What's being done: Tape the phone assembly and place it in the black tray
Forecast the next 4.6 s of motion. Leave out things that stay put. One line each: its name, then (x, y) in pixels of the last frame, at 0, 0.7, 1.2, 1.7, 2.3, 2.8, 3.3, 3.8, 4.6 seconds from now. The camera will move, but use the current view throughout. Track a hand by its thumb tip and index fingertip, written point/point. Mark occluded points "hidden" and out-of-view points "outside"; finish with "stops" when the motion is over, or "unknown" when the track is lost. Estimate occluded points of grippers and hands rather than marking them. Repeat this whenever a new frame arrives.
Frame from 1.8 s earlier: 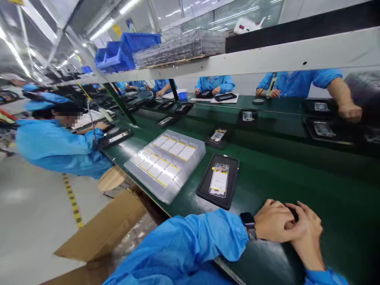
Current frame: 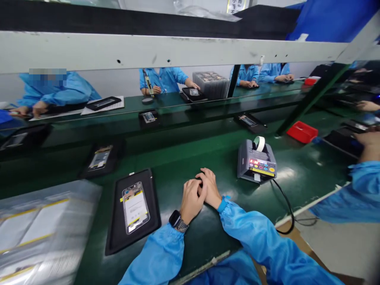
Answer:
left hand: (205, 186)/(205, 186) (204, 185)/(203, 177) (199, 182)/(194, 173) (195, 181)/(192, 175) (197, 182)/(195, 176) (194, 183)/(194, 183) (198, 187)/(194, 179) (204, 189)/(202, 186) (204, 192)/(203, 189)
right hand: (199, 185)/(196, 179) (197, 183)/(197, 178) (203, 179)/(198, 173) (203, 178)/(197, 175) (207, 165)/(205, 181) (211, 164)/(212, 181) (206, 170)/(211, 198) (202, 172)/(208, 199) (198, 179)/(206, 197)

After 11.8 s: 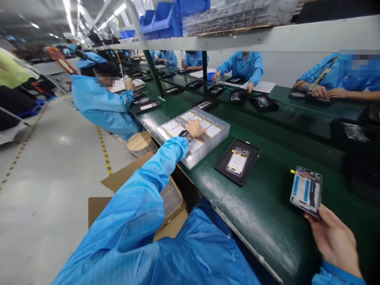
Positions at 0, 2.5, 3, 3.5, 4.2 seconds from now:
white battery with yellow edges: hidden (195, 144) (195, 144) (196, 142) (259, 165)
empty clear plastic tray: (194, 131) (158, 197) (165, 198) (165, 198) hidden
left hand: (207, 129)/(199, 125) (169, 198)/(164, 196) (177, 150)/(178, 150) (197, 148)/(194, 141) (255, 159)/(248, 155)

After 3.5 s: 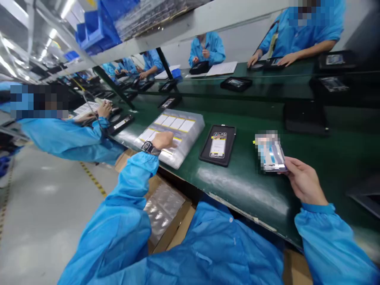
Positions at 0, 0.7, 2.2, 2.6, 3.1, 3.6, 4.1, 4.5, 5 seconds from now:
white battery with yellow edges: (173, 142) (232, 142) (274, 155) (266, 159) (266, 160) (265, 158) (265, 159) (265, 161) (273, 161)
left hand: (176, 147)/(171, 142) (225, 138)/(221, 137) (275, 150)/(268, 152) (273, 149)/(268, 152) (270, 151)/(267, 152) (271, 151)/(267, 152) (270, 151)/(266, 152) (271, 152)/(266, 154) (279, 158)/(274, 153)
right hand: (281, 160)/(280, 158) (285, 157)/(277, 156) (282, 145)/(278, 150) (274, 149)/(271, 152) (275, 150)/(271, 155) (275, 150)/(271, 154) (273, 152)/(275, 160) (273, 155)/(276, 163) (283, 149)/(281, 156)

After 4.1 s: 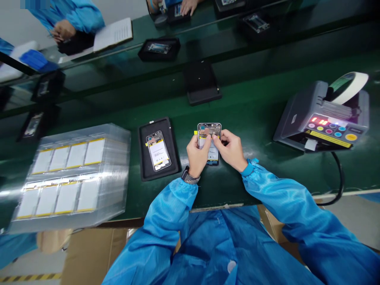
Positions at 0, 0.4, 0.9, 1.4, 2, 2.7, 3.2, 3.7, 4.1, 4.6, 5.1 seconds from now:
open phone assembly: (209, 143) (210, 145) (217, 142) (205, 138) stops
white battery with yellow edges: (209, 147) (211, 149) (217, 146) (206, 139) stops
small piece of tape: (311, 145) (311, 145) (311, 145) (311, 145) (310, 145) (310, 146) (224, 151) (217, 151) (217, 151) (219, 151) hidden
left hand: (210, 136)/(208, 138) (212, 137)/(209, 139) (219, 142)/(214, 135) (206, 134)/(202, 130) (209, 136)/(205, 130) stops
right hand: (213, 137)/(218, 143) (214, 139)/(221, 145) (220, 129)/(222, 134) (306, 150)/(303, 151) (313, 146)/(313, 149) (311, 150)/(312, 150) (226, 152)/(229, 155) (217, 150)/(221, 153) (217, 150)/(221, 153) (216, 152)/(226, 146) (208, 147)/(213, 150)

